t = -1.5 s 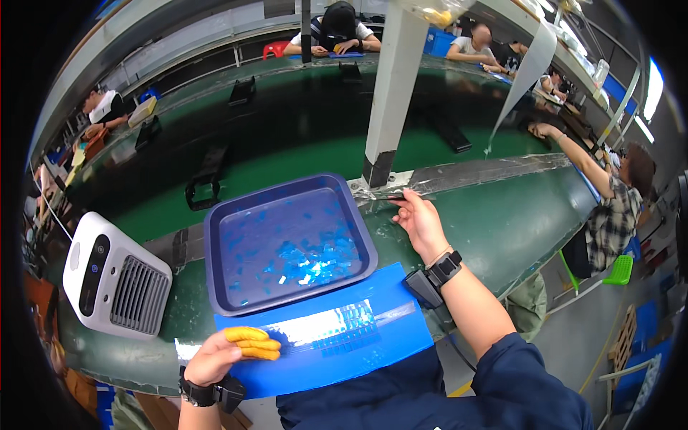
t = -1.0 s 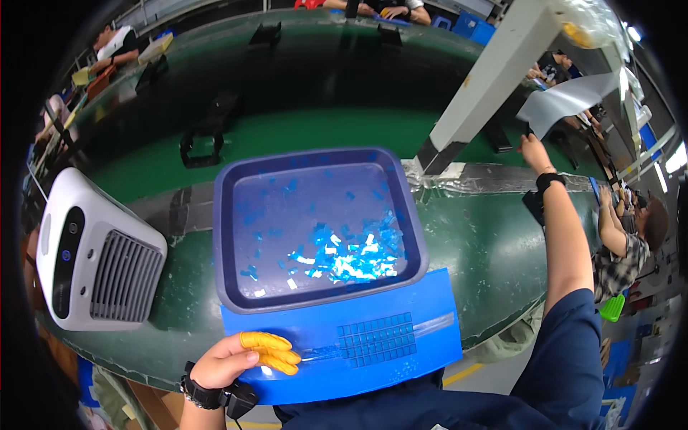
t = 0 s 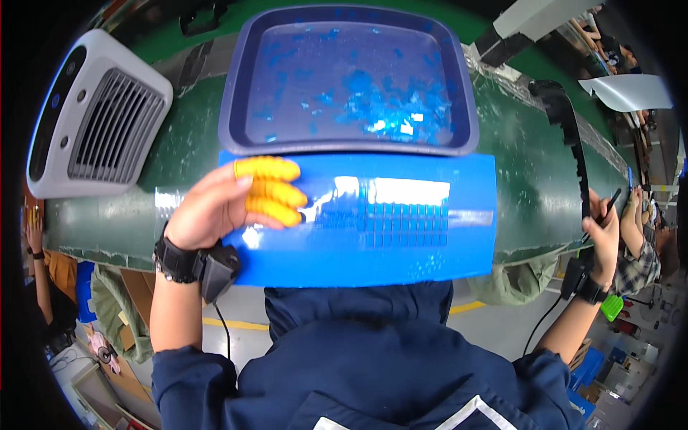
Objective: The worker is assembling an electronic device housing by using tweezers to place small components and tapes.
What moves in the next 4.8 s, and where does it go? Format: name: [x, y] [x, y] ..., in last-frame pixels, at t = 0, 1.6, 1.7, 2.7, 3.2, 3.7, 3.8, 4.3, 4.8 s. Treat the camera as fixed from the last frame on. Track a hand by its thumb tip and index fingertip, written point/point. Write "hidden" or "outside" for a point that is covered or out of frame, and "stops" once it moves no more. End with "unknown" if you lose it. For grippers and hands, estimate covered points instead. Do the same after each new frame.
black tweezers: [609, 206] [444, 209] [444, 208] [406, 144] [403, 143] [397, 144] [414, 148] [388, 148] [380, 165]
black plastic device housing: [568, 145] [269, 161] [267, 161] [347, 170] [344, 169] [340, 173] [337, 175] [317, 270] [314, 269]
small blue tape piece: hidden [377, 225] [377, 225] [307, 181] [304, 180] [303, 179] [300, 181] [302, 236] [294, 237]
left hand: [249, 177]/[291, 170] [223, 135]/[225, 138] [224, 135]/[224, 138] [317, 252]/[316, 115] [319, 253]/[313, 110] [306, 189]/[331, 140] [301, 184]/[324, 124] [285, 282]/[339, 198] [295, 274]/[348, 192]
right hand: [584, 215]/[598, 206] [428, 208]/[452, 191] [428, 207]/[452, 190] [414, 127]/[440, 104] [407, 126]/[432, 105] [400, 133]/[427, 113] [430, 132]/[456, 113] [379, 149]/[415, 100] [359, 177]/[395, 131]

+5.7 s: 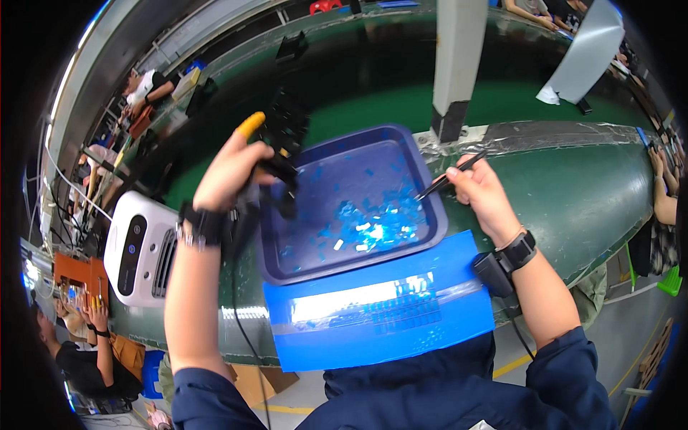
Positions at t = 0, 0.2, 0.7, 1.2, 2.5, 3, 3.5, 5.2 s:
black plastic device housing: [279, 145] [269, 96] [261, 126] stops
left hand: [268, 147]/[265, 118] [274, 113]/[263, 89] [344, 296]/[374, 272] [339, 283]/[367, 276] unknown
right hand: [452, 169]/[457, 165] [446, 168]/[451, 164] [449, 169]/[456, 164] [450, 167]/[455, 163] [443, 178]/[445, 172] [444, 178]/[445, 173] unknown

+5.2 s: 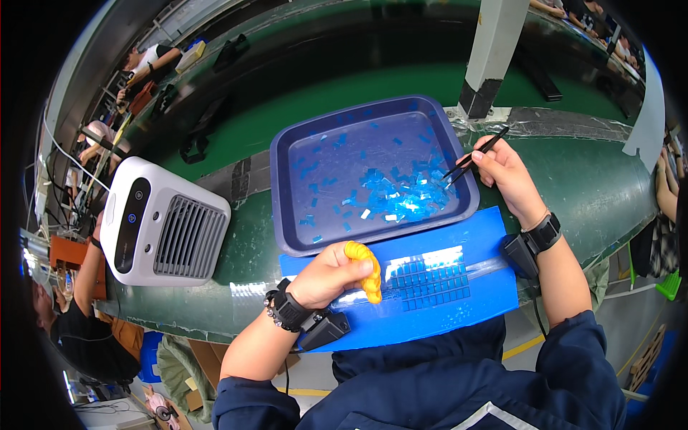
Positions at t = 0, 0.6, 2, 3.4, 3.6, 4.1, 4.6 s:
black tweezers: hidden [476, 155] [549, 95] [563, 265] [465, 295] [449, 269] [447, 253]
black plastic device housing: [537, 74] [537, 74] [537, 74] [396, 140] [352, 194] [331, 240] [330, 261]
left hand: [368, 263]/[377, 273] [372, 265]/[385, 270] [369, 262]/[389, 264] [348, 237]/[354, 199] [317, 221]/[325, 188] [289, 240]/[302, 207] [291, 248]/[302, 217]

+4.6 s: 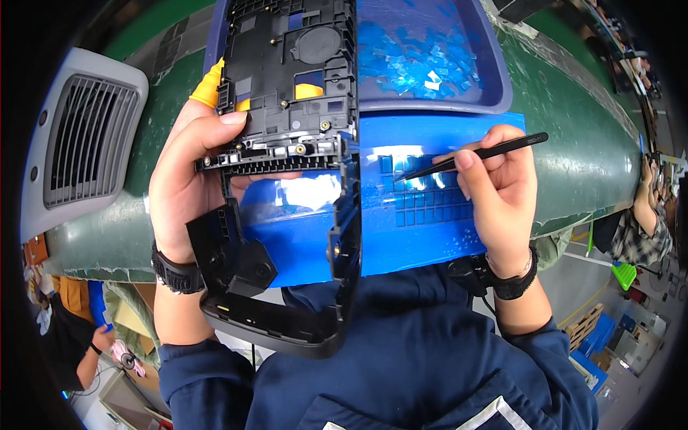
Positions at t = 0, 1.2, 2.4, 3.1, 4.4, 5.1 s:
black tweezers: [473, 157] [485, 155] [446, 120] [518, 133] [535, 77] [514, 56]
black plastic device housing: [282, 150] [294, 132] [371, 162] [347, 189] [345, 273] outside
small blue tape piece: [400, 183] [407, 181] [325, 174] hidden [484, 106] hidden
left hand: [221, 118]/[249, 72] [189, 150]/[248, 59] [347, 267]/[334, 88] [306, 149]/[325, 91] [308, 295]/[369, 177] unknown
right hand: [465, 157]/[490, 136] [487, 146]/[505, 131] [447, 106]/[470, 81] [546, 132]/[574, 100] [525, 70]/[529, 53] [516, 52]/[519, 50]

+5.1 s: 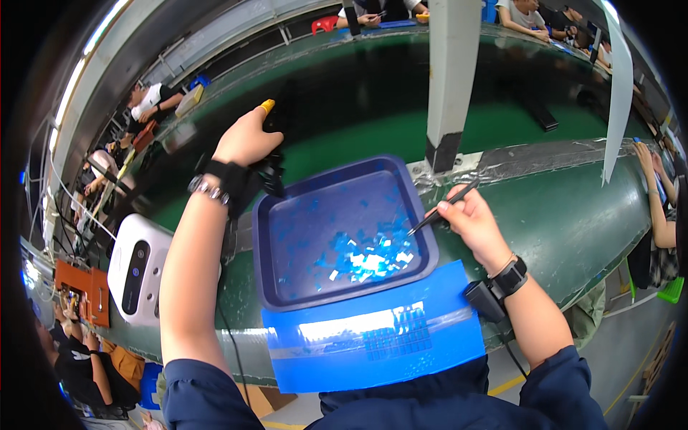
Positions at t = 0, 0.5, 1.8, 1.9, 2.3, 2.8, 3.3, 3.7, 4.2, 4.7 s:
black tweezers: [444, 207] [442, 208] [439, 215] [443, 215] [449, 203] [524, 146] [543, 176] [561, 209] [583, 268] [471, 329]
black plastic device housing: [275, 140] [219, 177] [219, 177] [219, 177] [219, 177] [219, 177] [219, 177] [219, 177] [219, 177] hidden
black plastic device housing: [536, 109] [536, 109] [536, 109] [536, 109] [536, 109] [536, 109] [493, 111] [500, 126] [484, 251] [308, 346]
left hand: [279, 136]/[270, 113] [313, 165]/[337, 167] [259, 238]/[281, 226] [260, 238]/[282, 225] [256, 239]/[276, 225] [257, 237]/[279, 226] [259, 242]/[281, 229] [264, 243]/[289, 229] [286, 319]/[287, 285] [262, 341]/[266, 323]
right hand: [443, 204]/[449, 197] [440, 205]/[446, 196] [440, 213]/[444, 204] [441, 213]/[444, 204] [450, 199]/[450, 196] [525, 124]/[520, 134] [496, 127]/[515, 116] [516, 141]/[535, 125] [552, 301]/[572, 272] [469, 313]/[452, 313]

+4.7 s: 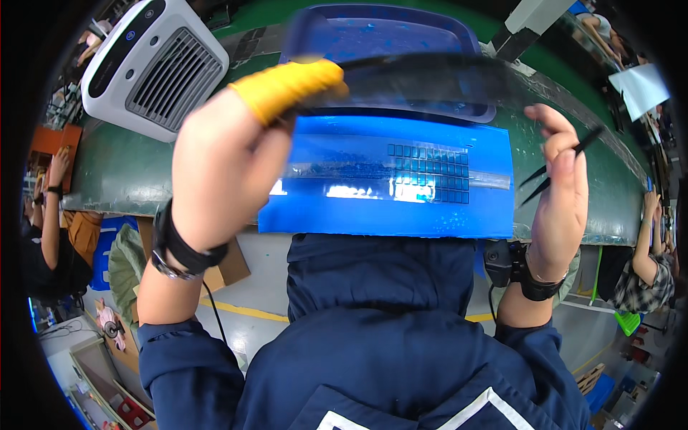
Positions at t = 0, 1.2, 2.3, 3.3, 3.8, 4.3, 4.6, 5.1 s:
black tweezers: [561, 166] [476, 169] [455, 110] [433, 112] [438, 124] [510, 67] [498, 71] [518, 81]
black plastic device housing: [403, 86] [339, 134] [412, 136] [371, 211] [371, 220] [373, 212] [387, 218] outside
small blue tape piece: hidden hidden [378, 141] [360, 179] [366, 171] [469, 90] hidden hidden
left hand: [283, 110]/[310, 74] [305, 108]/[315, 75] [387, 212]/[390, 87] [355, 208]/[405, 162] [340, 217]/[396, 179] [336, 221]/[397, 160] [340, 239]/[400, 169] outside
right hand: [565, 144]/[544, 142] [473, 164]/[489, 149] [457, 97]/[474, 84] [426, 120]/[449, 86] [424, 129]/[450, 105] [506, 59]/[517, 52] [490, 72]/[498, 64] [525, 77]/[525, 79]

